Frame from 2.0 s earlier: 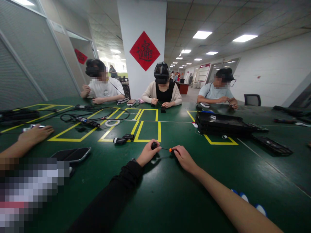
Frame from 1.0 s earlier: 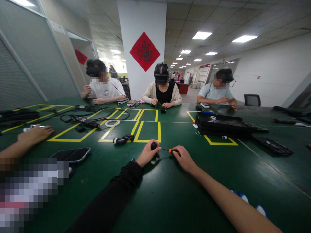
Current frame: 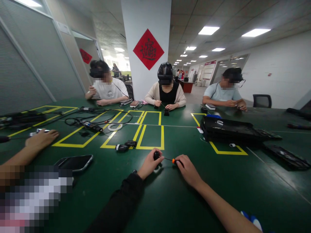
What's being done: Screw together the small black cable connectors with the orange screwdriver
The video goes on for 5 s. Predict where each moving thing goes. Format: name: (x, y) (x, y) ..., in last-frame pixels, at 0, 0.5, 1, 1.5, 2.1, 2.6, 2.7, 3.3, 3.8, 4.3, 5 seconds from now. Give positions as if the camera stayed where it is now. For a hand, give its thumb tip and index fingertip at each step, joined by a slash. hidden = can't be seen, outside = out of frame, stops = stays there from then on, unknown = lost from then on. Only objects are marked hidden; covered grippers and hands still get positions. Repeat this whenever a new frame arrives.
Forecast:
left hand: (163, 157)/(162, 155) (163, 158)/(162, 156) (167, 152)/(164, 151) (163, 159)/(162, 157) stops

